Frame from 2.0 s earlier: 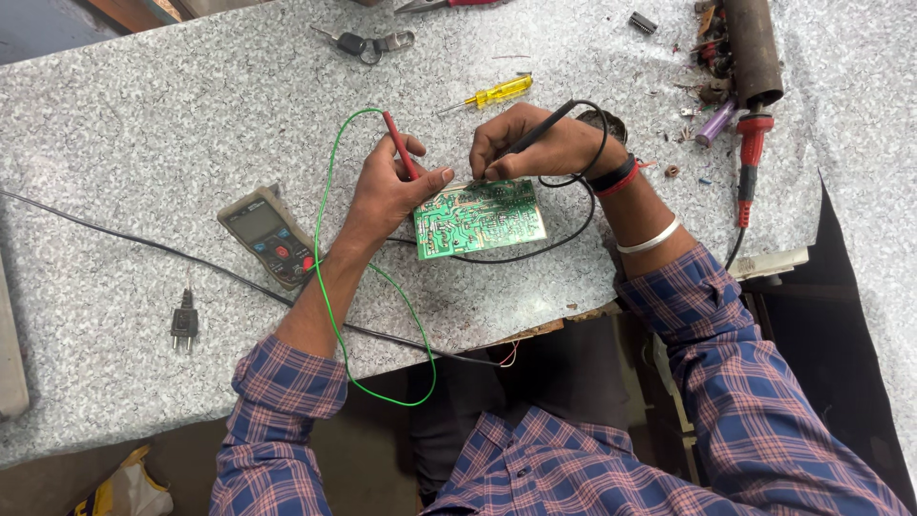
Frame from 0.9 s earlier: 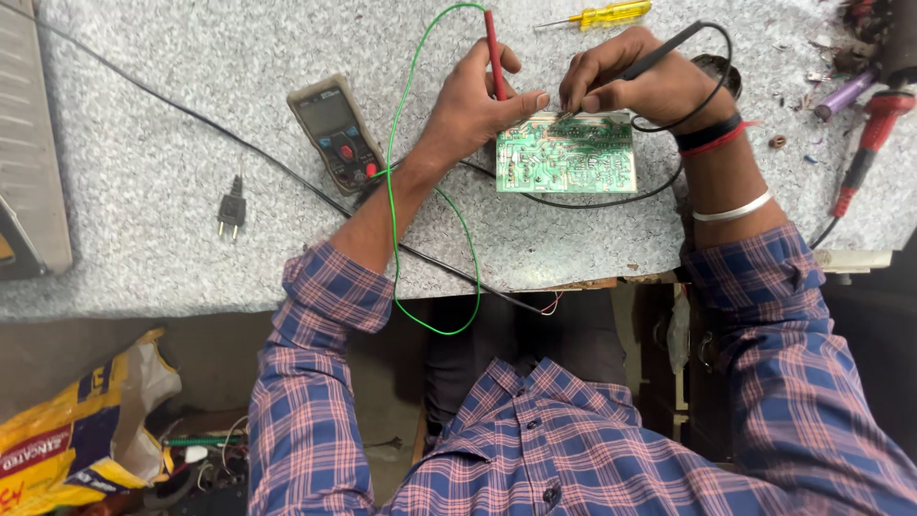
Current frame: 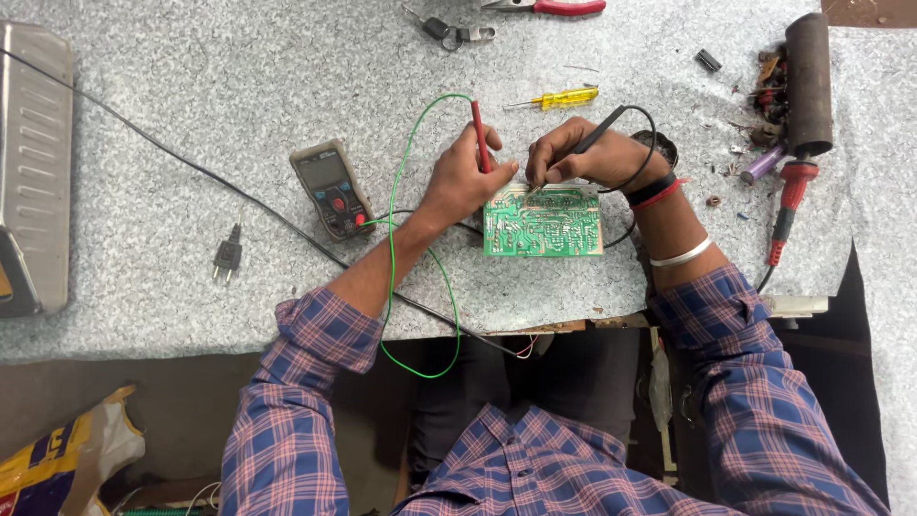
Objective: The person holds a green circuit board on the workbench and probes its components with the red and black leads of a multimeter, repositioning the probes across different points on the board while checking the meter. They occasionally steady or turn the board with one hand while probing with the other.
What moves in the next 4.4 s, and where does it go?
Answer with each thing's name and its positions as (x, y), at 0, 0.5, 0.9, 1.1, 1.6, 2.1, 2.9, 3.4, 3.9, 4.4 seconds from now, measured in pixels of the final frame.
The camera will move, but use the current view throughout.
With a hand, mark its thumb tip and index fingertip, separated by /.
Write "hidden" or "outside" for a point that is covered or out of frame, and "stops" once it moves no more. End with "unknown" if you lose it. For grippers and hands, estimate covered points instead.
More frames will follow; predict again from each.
right hand: (548, 180)/(536, 183) (547, 193)/(536, 194) stops

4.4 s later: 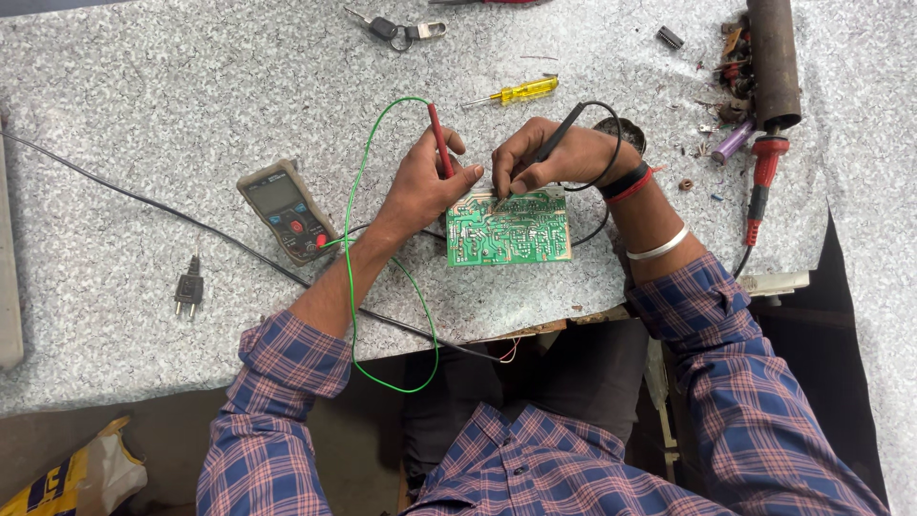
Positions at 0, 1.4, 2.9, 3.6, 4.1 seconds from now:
black multimeter probe: (550, 145) (554, 139) (562, 127) (560, 130) (564, 116)
right hand: (517, 195)/(503, 195) (521, 190)/(509, 187) (528, 176)/(521, 178) (528, 180)/(518, 177) (514, 163)/(512, 153)

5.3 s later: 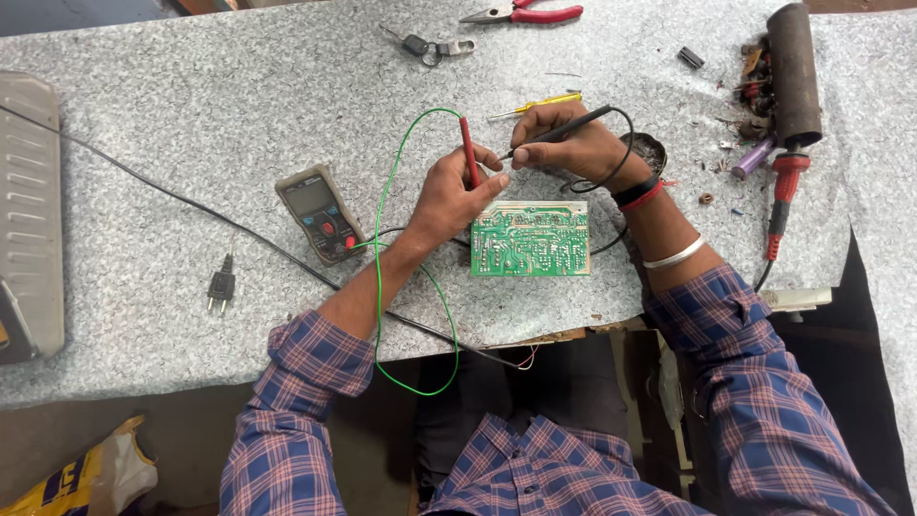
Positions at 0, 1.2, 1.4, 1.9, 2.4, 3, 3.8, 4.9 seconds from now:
green circuit board: (530, 238) (538, 243) (538, 242) (536, 242) (530, 234) (510, 222) stops
red multimeter probe with green wire: (470, 153) (467, 169) (467, 166) (467, 164) (455, 155) (437, 140) stops
black multimeter probe: (559, 132) (540, 134) (543, 132) (545, 138) (577, 112) (565, 121) (570, 118) (562, 144)
left hand: (506, 182)/(494, 170) (500, 178)/(489, 188) (500, 177)/(489, 186) (501, 176)/(489, 182) (487, 169)/(482, 172) (469, 155)/(465, 158) stops
right hand: (518, 158)/(519, 151) (509, 168)/(506, 161) (508, 165)/(506, 160) (506, 177)/(503, 164) (529, 148)/(532, 142) (524, 155)/(525, 147) (526, 144)/(530, 135) (543, 198)/(537, 192)

